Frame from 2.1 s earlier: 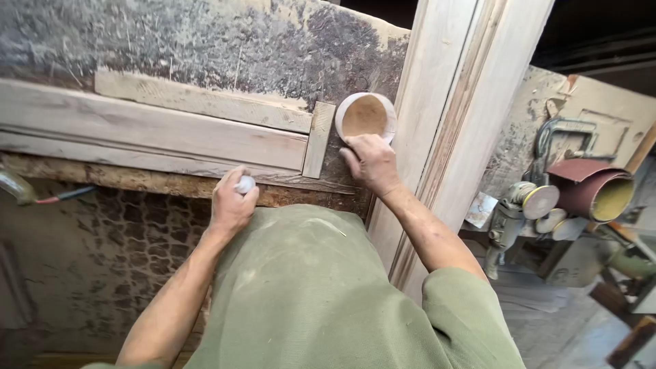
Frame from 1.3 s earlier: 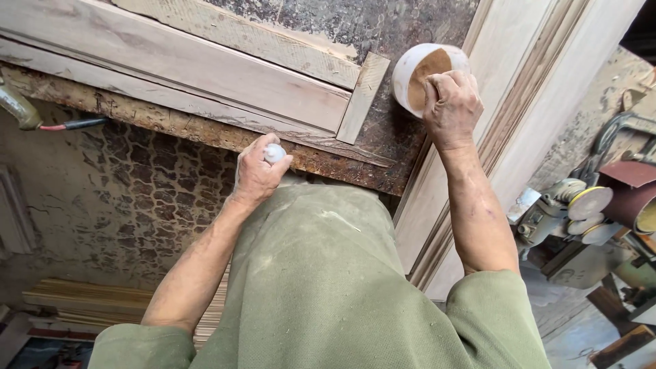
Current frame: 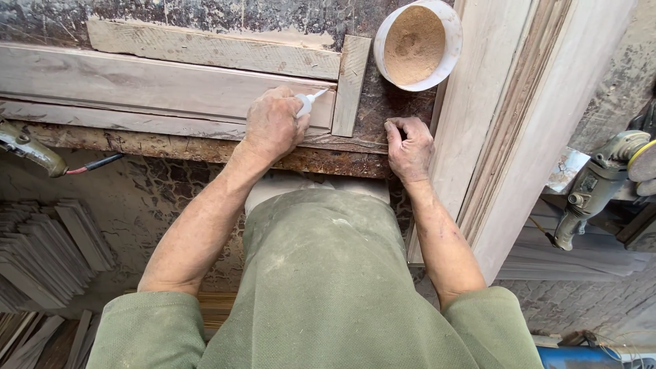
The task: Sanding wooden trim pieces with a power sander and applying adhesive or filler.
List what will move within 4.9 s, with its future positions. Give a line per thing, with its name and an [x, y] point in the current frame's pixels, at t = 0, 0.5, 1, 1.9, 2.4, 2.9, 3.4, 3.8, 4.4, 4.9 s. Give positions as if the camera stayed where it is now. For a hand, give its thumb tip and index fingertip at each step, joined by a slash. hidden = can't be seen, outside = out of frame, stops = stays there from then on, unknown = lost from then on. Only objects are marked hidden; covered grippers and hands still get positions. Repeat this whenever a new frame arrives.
small white glue bottle: [303, 106] [305, 107] [283, 108] [232, 105] [236, 108] [233, 109] [236, 110] [281, 109] [304, 107] [302, 105]
left hand: [304, 115]/[294, 114] [306, 113]/[300, 117] [284, 111]/[283, 113] [244, 114]/[237, 95] [247, 118]/[242, 108] [248, 114]/[240, 117] [253, 115]/[241, 119] [288, 114]/[282, 116] [310, 110]/[302, 121] [309, 108]/[301, 119]
right hand: [387, 123]/[390, 124] [389, 120]/[392, 122] [353, 113]/[352, 113] [371, 62]/[368, 76] [391, 8]/[398, 23] [302, 85]/[313, 56] [266, 159]/[265, 112] [326, 127]/[353, 83] [349, 137]/[378, 99] [350, 138]/[376, 102]

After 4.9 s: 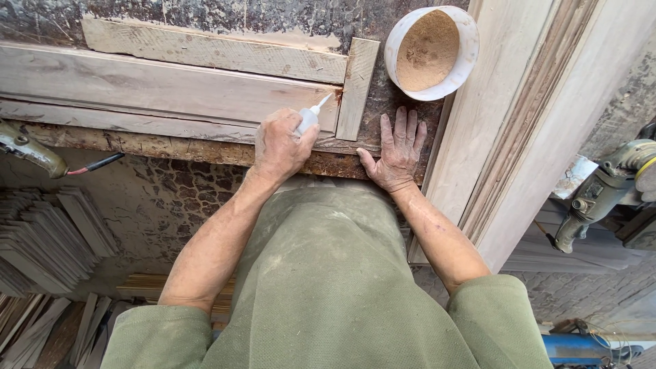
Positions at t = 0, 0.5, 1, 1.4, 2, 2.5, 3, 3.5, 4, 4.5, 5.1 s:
small white glue bottle: [306, 120] [301, 119] [289, 122] [296, 118] [280, 124] [250, 142] [246, 146] [249, 141] [248, 140] [244, 138] [244, 135]
left hand: [314, 123]/[306, 134] [311, 123]/[298, 134] [302, 127]/[284, 138] [300, 122]/[292, 135] [288, 127]/[273, 143] [263, 148]/[257, 146] [259, 151]/[252, 150] [261, 150]/[254, 148] [262, 147]/[253, 146] [257, 144]/[250, 146] [256, 140]/[250, 140]
right hand: [355, 149]/[382, 114] [355, 148]/[381, 114] [369, 143]/[388, 116] [412, 52]/[415, 44] [412, 45]/[416, 43] [324, 108]/[327, 108] [315, 85]/[317, 80] [296, 133]/[323, 83] [284, 132]/[303, 88] [279, 142]/[305, 99] [282, 144]/[293, 99]

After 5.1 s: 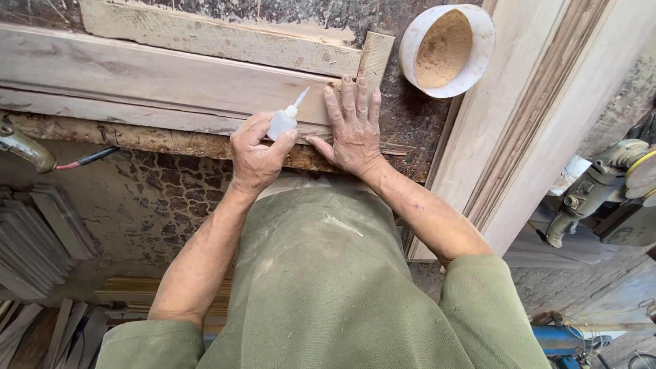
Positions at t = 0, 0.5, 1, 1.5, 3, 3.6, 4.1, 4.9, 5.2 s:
small white glue bottle: [283, 123] [291, 125] [326, 125] [324, 121] [322, 123] [314, 131] [294, 145] [301, 148] [299, 148]
left hand: [297, 129]/[288, 129] [303, 131]/[293, 125] [333, 127]/[311, 140] [329, 124]/[308, 138] [327, 126]/[309, 137] [327, 135]/[318, 136] [309, 147]/[303, 145] [317, 149]/[309, 150] [316, 151]/[308, 147]
right hand: [305, 136]/[325, 89] [302, 147]/[318, 100] [350, 146]/[383, 105] [350, 143]/[383, 106] [351, 143]/[383, 105] [458, 67]/[467, 70] [466, 79]/[468, 85] [369, 105]/[386, 74] [342, 129]/[383, 81]

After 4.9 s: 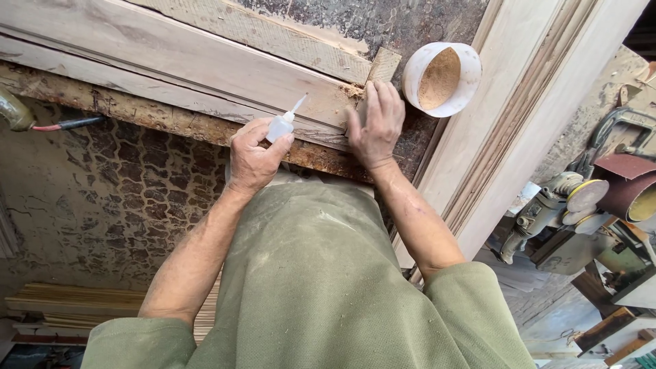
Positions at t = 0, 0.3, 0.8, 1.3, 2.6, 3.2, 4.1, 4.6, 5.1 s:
small white glue bottle: [280, 127] [279, 127] [257, 140] [200, 131] [381, 69] stops
olive power sander with yellow-edged disc: [13, 109] [13, 109] [13, 109] [13, 109] [13, 109] [13, 109] outside outside outside
left hand: [293, 134]/[284, 134] [292, 134]/[284, 130] [282, 146]/[271, 132] [224, 142]/[218, 110] [331, 131]/[318, 110] [88, 68]/[39, 48] outside outside outside
right hand: [344, 106]/[362, 83] [314, 126]/[358, 90] [292, 137]/[314, 88] [239, 152]/[247, 103] [352, 145]/[374, 132] [303, 111]/[306, 122] outside outside outside

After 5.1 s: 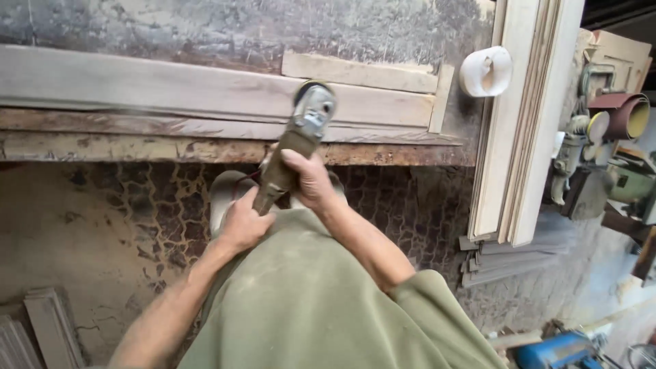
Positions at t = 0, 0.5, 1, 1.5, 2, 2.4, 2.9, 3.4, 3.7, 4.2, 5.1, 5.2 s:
olive power sander with yellow-edged disc: [297, 141] [336, 137] [397, 133] [414, 133] [425, 135] [423, 138] [395, 144] [401, 152] [418, 156] [424, 144] [324, 125] [368, 127]
left hand: [275, 218]/[265, 203] [333, 196]/[332, 215] [391, 182]/[386, 198] [409, 181]/[398, 196] [415, 182]/[404, 194] [412, 185]/[401, 194] [381, 197]/[374, 209] [392, 200]/[376, 206] [400, 203]/[386, 206] [402, 192]/[386, 196] [326, 182]/[323, 203] [361, 179]/[343, 195]
right hand: [281, 153]/[282, 141] [332, 159]/[330, 146] [397, 150]/[392, 137] [412, 149]/[406, 136] [420, 147]/[414, 136] [417, 149]/[411, 140] [400, 156]/[393, 144] [395, 163]/[391, 153] [406, 168]/[402, 157] [410, 153]/[405, 148] [314, 147]/[314, 135] [354, 146]/[353, 138]

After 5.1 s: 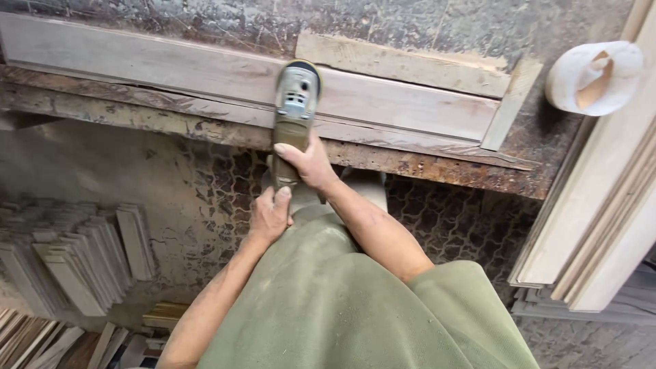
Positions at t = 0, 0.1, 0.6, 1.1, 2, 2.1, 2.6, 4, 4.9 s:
olive power sander with yellow-edged disc: [293, 123] [352, 131] [387, 129] [85, 72] [188, 103] [263, 104] [355, 125] [332, 135] [21, 99]
left hand: [290, 189]/[289, 209] [334, 192]/[319, 203] [349, 181]/[336, 186] [98, 147]/[108, 162] [169, 167]/[173, 189] [241, 167]/[234, 182] [297, 173]/[301, 170] [289, 191]/[285, 190] [45, 168]/[61, 185]
right hand: [274, 150]/[285, 132] [331, 152]/[337, 140] [376, 139]/[376, 127] [68, 99]/[79, 79] [156, 121]/[175, 106] [247, 123]/[253, 113] [358, 126]/[366, 113] [312, 140]/[311, 131] outside

